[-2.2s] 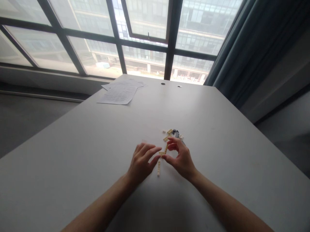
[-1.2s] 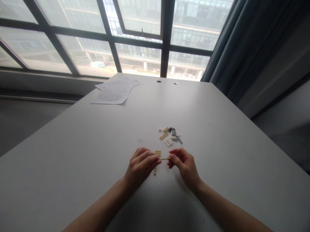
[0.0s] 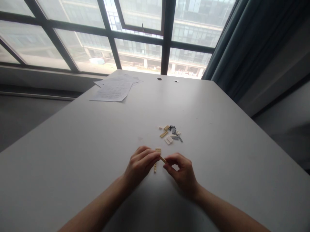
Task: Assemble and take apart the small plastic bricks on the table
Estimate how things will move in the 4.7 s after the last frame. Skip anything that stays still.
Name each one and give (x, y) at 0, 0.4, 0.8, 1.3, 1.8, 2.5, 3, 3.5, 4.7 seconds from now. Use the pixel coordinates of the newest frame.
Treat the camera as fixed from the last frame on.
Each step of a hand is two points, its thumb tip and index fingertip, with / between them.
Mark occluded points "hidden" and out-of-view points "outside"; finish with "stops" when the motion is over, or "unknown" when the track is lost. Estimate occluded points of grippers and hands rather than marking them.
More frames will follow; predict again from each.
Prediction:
long narrow tan plate: (163, 159) (164, 161) (166, 159) (161, 166) (161, 166) (157, 165) stops
long wide tan plate: (164, 134) (164, 134) (164, 134) (164, 134) (164, 134) (164, 134) (164, 134) (165, 134) (170, 151)
left hand: (158, 159)/(161, 156) (159, 159)/(161, 153) (152, 157)/(155, 153) (153, 168)/(155, 160) (154, 170)/(156, 164) (154, 169)/(157, 164) (153, 147)/(153, 145) (162, 136)/(162, 136) (165, 150)/(164, 154)
right hand: (166, 166)/(165, 162) (167, 166)/(162, 152) (168, 165)/(163, 151) (158, 176)/(161, 159) (160, 175)/(161, 162) (157, 172)/(157, 158) (170, 156)/(169, 152) (171, 156)/(169, 152) (177, 147)/(176, 156)

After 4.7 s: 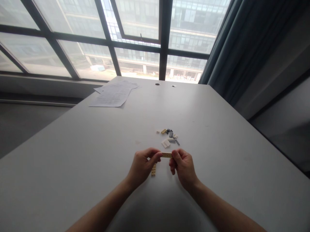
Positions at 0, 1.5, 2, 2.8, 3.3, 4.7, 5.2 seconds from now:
long wide tan plate: (166, 155) (162, 155) (167, 156) (164, 160) (162, 170) (163, 167) (162, 166)
left hand: (161, 153)/(161, 157) (159, 154)/(160, 151) (162, 157)/(162, 157) (158, 155)/(159, 155) (157, 183)/(156, 165) (155, 177)/(156, 164) (156, 177)/(156, 164)
right hand: (173, 150)/(173, 159) (165, 160)/(168, 158) (173, 153)/(172, 156) (164, 168)/(162, 153) (164, 178)/(159, 163) (160, 172)/(167, 166) (160, 173)/(165, 167)

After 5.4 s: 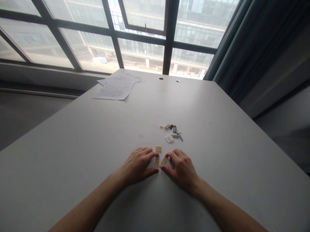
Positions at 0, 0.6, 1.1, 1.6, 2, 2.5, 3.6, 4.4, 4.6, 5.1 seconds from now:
long wide tan plate: (164, 161) (161, 163) (162, 162) (163, 162) (165, 157) (154, 164) stops
left hand: (159, 170)/(159, 158) (159, 170)/(159, 158) (160, 170)/(159, 157) (159, 170)/(160, 157) (161, 177)/(162, 152) (157, 179)/(155, 154) (157, 172)/(158, 156) stops
right hand: (164, 166)/(167, 159) (163, 169)/(160, 157) (162, 170)/(163, 154) (163, 169)/(163, 155) (164, 164)/(167, 153) (152, 172)/(155, 157) (162, 171)/(159, 154) stops

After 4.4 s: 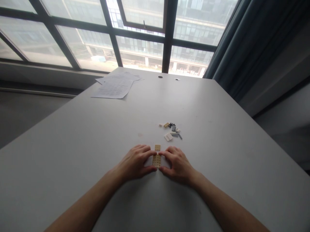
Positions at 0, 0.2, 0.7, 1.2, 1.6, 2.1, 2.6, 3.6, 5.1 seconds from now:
short tan brick: (166, 125) (166, 125) (166, 125) (166, 125) (166, 124) (169, 138) (168, 146) (172, 144) (169, 151)
left hand: (157, 169)/(158, 156) (157, 168)/(158, 155) (157, 169)/(158, 155) (157, 151)/(157, 146) (168, 126)/(165, 123) (168, 140)/(167, 137) (165, 145)/(165, 148) (172, 152)/(171, 147) (155, 137)/(156, 137)
right hand: (161, 168)/(158, 154) (161, 169)/(158, 154) (161, 169)/(158, 154) (163, 163)/(161, 151) (164, 159)/(163, 150) (175, 144)/(172, 140) (172, 152)/(171, 150) (172, 149)/(171, 143) (178, 136)/(175, 133)

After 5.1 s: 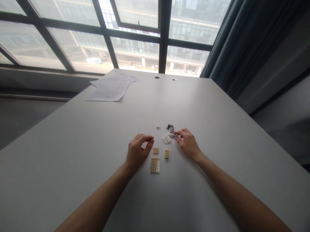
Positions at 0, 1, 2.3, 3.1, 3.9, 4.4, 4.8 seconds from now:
small white plate: (172, 134) (167, 134) (176, 157) (174, 157) (177, 154) (181, 154) (182, 154)
left hand: (152, 141)/(153, 140) (152, 142)/(153, 142) (174, 163)/(174, 159) (168, 159)/(173, 158) (168, 158)/(172, 158) (163, 152)/(166, 151) (162, 142)/(159, 140)
right hand: (177, 137)/(173, 135) (167, 134)/(167, 135) (179, 155)/(179, 158) (176, 161)/(177, 156) (179, 157)/(181, 153) (183, 153)/(180, 149) (180, 160)/(178, 151)

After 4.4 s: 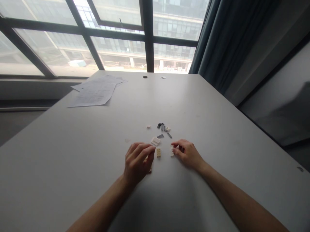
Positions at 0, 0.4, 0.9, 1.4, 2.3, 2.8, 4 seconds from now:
white studded brick: (155, 140) (155, 140) (155, 138) (156, 138) (167, 152) (168, 153) (170, 151)
left hand: (153, 152)/(155, 151) (153, 142)/(149, 141) (157, 137)/(153, 137) (159, 138)/(154, 135) (165, 150)/(168, 154) (166, 149)/(168, 154) (168, 155)/(168, 154)
right hand: (174, 150)/(171, 147) (172, 157)/(170, 148) (172, 155)/(170, 149) (172, 155)/(170, 149) (172, 156)/(169, 150) (173, 150)/(171, 154) (171, 151)/(172, 149)

